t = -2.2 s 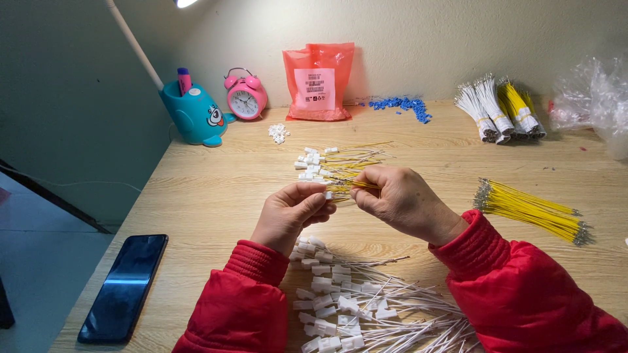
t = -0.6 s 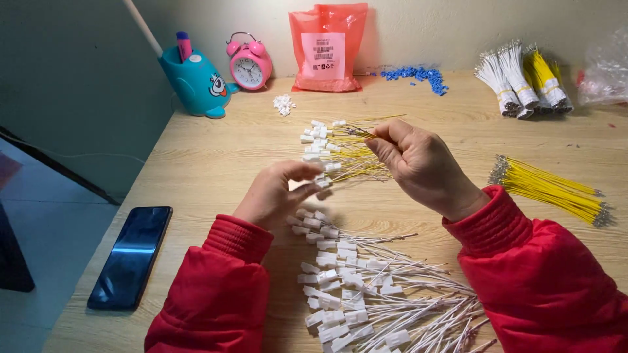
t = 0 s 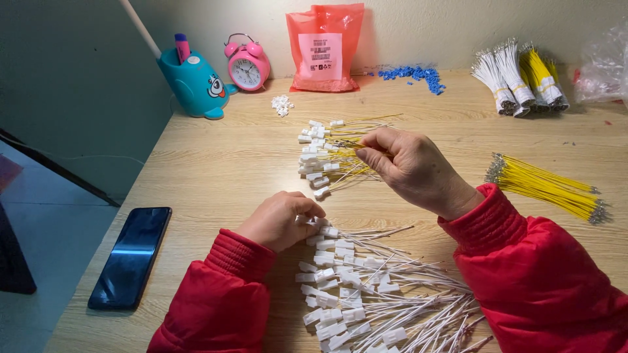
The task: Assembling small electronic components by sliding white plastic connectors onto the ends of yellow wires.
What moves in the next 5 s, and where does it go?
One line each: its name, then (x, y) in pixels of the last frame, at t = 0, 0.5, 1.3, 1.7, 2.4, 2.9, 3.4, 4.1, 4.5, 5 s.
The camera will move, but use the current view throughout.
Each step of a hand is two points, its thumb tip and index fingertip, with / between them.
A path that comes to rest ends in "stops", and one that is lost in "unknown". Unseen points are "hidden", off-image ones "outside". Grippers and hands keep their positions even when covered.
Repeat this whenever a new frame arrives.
small bunch of yellow wires: (353, 145) (352, 148) (350, 162) (346, 159) (346, 154) (360, 149) (360, 150) (356, 155) (353, 159) (349, 161)
white connector with wire: (317, 222) (325, 221) (332, 165) (334, 166) (333, 165) (333, 167) (330, 167) (331, 169) stops
left hand: (316, 231)/(321, 219) (314, 235)/(316, 225) (335, 171)/(338, 161) (329, 165)/(334, 161) (330, 164)/(334, 165) (324, 163)/(332, 158) (321, 155)/(332, 160) (323, 158)/(335, 163) stops
right hand: (362, 151)/(357, 151) (360, 153)/(355, 155) (358, 168)/(357, 173) (353, 165)/(349, 169) (352, 165)/(347, 162) (360, 165)/(358, 166) (358, 164)/(357, 165) (355, 166)/(352, 166) (350, 171)/(350, 169) (347, 171)/(348, 169)

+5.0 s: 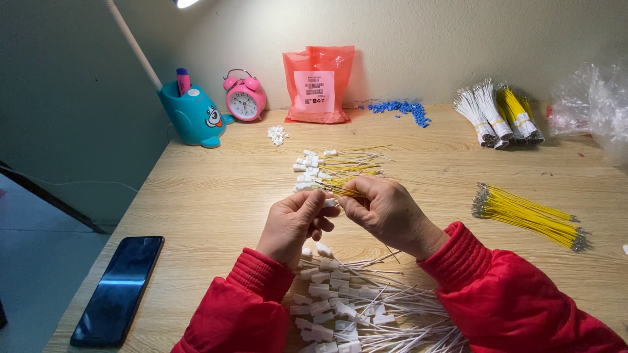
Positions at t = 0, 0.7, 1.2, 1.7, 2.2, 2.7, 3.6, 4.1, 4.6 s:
small bunch of yellow wires: (343, 191) (384, 140) (356, 167) (348, 190) (354, 187) (357, 186) (352, 186) (388, 141) (392, 144)
white connector with wire: hidden hidden (330, 254) (331, 199) (332, 205) (329, 198) (335, 197) (344, 198) hidden
left hand: (322, 191)/(330, 196) (313, 180)/(304, 163) (328, 254)/(329, 248) (337, 203)/(337, 190) (328, 195)/(334, 197) (321, 193)/(326, 192) (330, 193)/(331, 191) (308, 179)/(312, 173) (353, 226)/(351, 223)
right hand: (342, 201)/(343, 198) (384, 145)/(378, 149) (363, 176)/(359, 177) (354, 196)/(349, 198) (351, 198)/(348, 197) (355, 198)/(358, 202) (348, 195)/(345, 199) (379, 147)/(374, 145) (381, 148)/(376, 146)

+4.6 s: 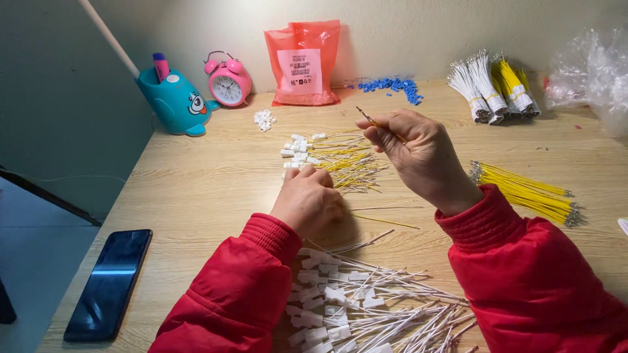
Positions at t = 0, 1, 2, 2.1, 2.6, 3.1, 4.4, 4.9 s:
small bunch of yellow wires: (375, 124) (350, 149) (350, 164) (351, 163) (343, 172) (338, 157) (337, 165) (335, 175)
white connector with wire: (299, 229) (301, 228) (316, 185) (316, 185) (322, 189) (317, 172) hidden hidden
left hand: (343, 210)/(340, 206) (302, 233)/(302, 224) (308, 185)/(317, 177) (307, 184)/(317, 176) (315, 189)/(322, 180) (315, 167)/(318, 159) (302, 184)/(306, 174) (304, 182)/(311, 172)
right hand: (363, 129)/(358, 127) (357, 159)/(351, 158) (344, 185)/(345, 186) (344, 185)/(346, 186) (339, 189)/(340, 191) (340, 161)/(332, 165) (341, 173)/(336, 172) (338, 179)/(337, 178)

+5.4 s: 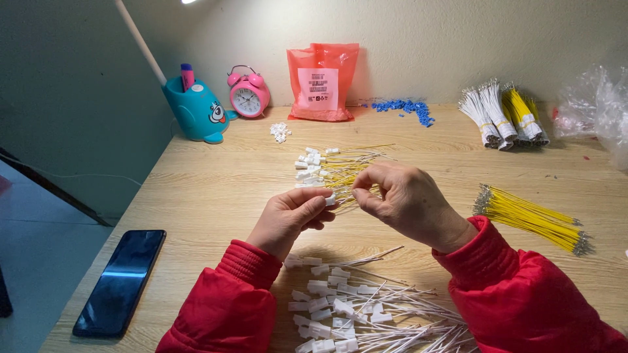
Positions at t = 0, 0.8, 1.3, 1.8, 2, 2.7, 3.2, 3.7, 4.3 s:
small bunch of yellow wires: (355, 191) (353, 196) (348, 202) hidden hidden hidden hidden hidden hidden
thick bunch of yellow wires: hidden hidden hidden hidden hidden (493, 203) (503, 190) (514, 174) (366, 198)
left hand: (324, 200)/(329, 190) (323, 200)/(331, 192) (328, 202)/(335, 196) (323, 156)/(324, 147) (317, 169)/(315, 154) (289, 228)/(294, 210) (285, 226)/(289, 212) (285, 226)/(289, 213) (312, 214)/(313, 197)
right hand: (359, 195)/(357, 194) (357, 202)/(358, 203) (352, 203)/(350, 204) (418, 147)/(413, 140) (484, 168)/(482, 164) (505, 211)/(510, 220) (511, 203)/(517, 204) (512, 183)/(515, 178) (367, 210)/(364, 223)

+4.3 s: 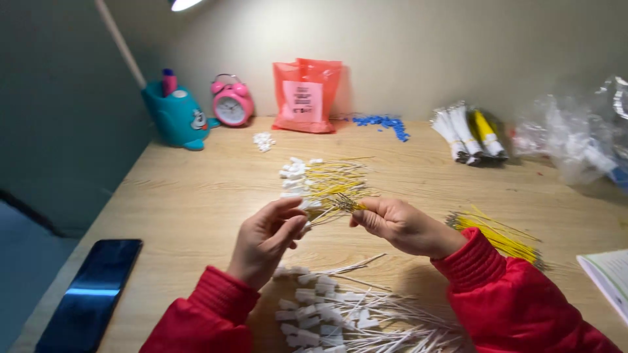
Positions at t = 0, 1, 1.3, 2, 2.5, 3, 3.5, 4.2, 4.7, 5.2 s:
thick bunch of yellow wires: (353, 205) (328, 217) (333, 216) (345, 206) (345, 208) (346, 209) (350, 201) (355, 196) (352, 198) (351, 200)
white connector with wire: (281, 270) (281, 270) (281, 270) (281, 270) (289, 275) (280, 267) (287, 222) (322, 211) stops
left hand: (301, 220)/(302, 204) (315, 220)/(317, 220) (311, 223)/(313, 219) (279, 258)/(279, 239) (285, 272)/(286, 266) (274, 272)/(280, 257) (284, 225)/(290, 218) (315, 212)/(320, 205) stops
right hand: (355, 216)/(351, 229) (324, 224)/(333, 242) (320, 224)/(325, 226) (335, 222)/(334, 220) (335, 223)/(335, 222) (336, 224)/(335, 223) (338, 214)/(341, 220) (353, 211)/(350, 209) stops

